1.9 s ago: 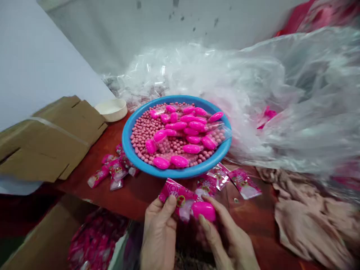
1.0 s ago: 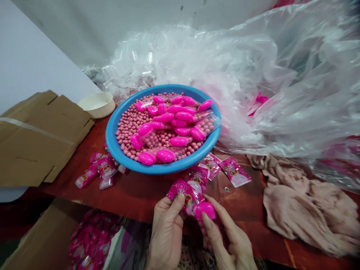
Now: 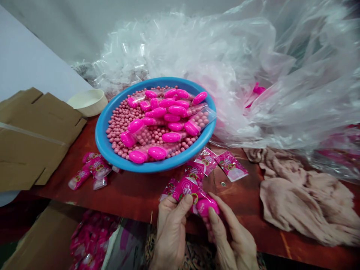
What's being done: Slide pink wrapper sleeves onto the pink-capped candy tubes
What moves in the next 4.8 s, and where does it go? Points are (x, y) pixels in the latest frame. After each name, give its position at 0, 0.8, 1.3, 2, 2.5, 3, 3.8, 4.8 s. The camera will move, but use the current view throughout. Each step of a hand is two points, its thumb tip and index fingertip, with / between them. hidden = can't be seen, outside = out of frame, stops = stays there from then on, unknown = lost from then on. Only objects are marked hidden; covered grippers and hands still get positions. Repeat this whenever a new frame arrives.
pink-capped candy tube: (209, 214) (217, 217) (223, 219) (219, 213) (216, 212) (215, 210) (215, 211) (209, 208)
pink printed wrapper sleeve: (192, 197) (199, 195) (207, 194) (206, 190) (205, 192) (205, 192) (208, 196) (204, 193)
left hand: (192, 192)/(193, 190) (208, 203)/(204, 201) (218, 212)/(216, 208) (217, 204)/(218, 202) (210, 201)/(217, 198) (208, 203)/(213, 196) (217, 211)/(220, 212) (207, 202)/(215, 200)
right hand: (211, 214)/(207, 195) (212, 217)/(217, 192) (224, 222)/(235, 189) (224, 223)/(232, 202) (216, 226)/(225, 202) unknown

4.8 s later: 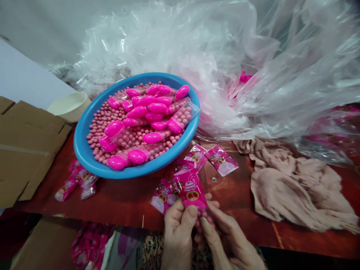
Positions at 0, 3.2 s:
right hand: (202, 222)/(207, 207) (235, 232)/(233, 200)

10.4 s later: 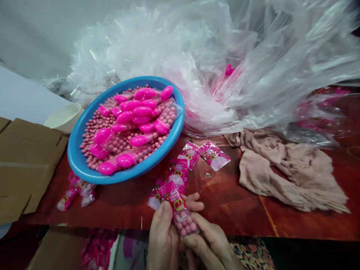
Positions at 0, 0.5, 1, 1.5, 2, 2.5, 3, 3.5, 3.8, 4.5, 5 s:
pink-capped candy tube: (181, 214) (184, 210) (172, 210) (175, 210) (175, 207) (174, 206) (174, 208) (175, 206) (174, 207) (182, 215) (171, 203)
pink printed wrapper sleeve: (175, 202) (180, 205) (169, 206) (173, 207) (172, 205) (171, 204) (172, 207) (174, 206) (174, 207) (182, 215) (171, 203)
left hand: (169, 199)/(186, 201) (176, 203)/(187, 198) (166, 196)/(170, 196) (169, 194)/(169, 189) (174, 199)/(166, 192) (169, 193)/(166, 190) (170, 196)/(166, 195) (172, 196)/(166, 197) (174, 202)/(165, 201) (183, 215)/(176, 210) (170, 201)/(163, 199)

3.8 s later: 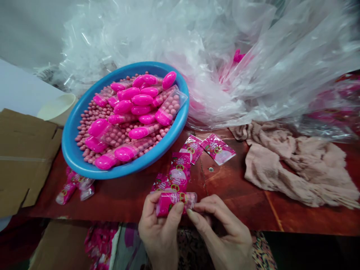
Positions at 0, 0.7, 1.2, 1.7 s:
pink-capped candy tube: (177, 202) (186, 211) (173, 198) (177, 201)
pink printed wrapper sleeve: (177, 202) (186, 211) (173, 198) (177, 201)
left hand: (177, 198)/(168, 196) (187, 211)/(180, 206) (172, 196)/(165, 194) (172, 194)/(170, 192)
right hand: (191, 211)/(194, 214) (200, 212)/(203, 217) (226, 208)/(230, 212) (193, 211)/(190, 194)

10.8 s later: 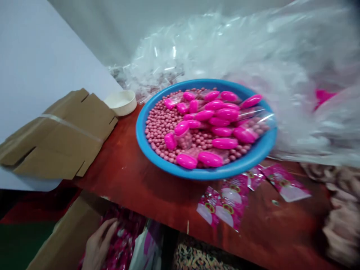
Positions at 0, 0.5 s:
beige cloth: (341, 214) outside
left hand: (114, 224)/(118, 224) (351, 268)/outside

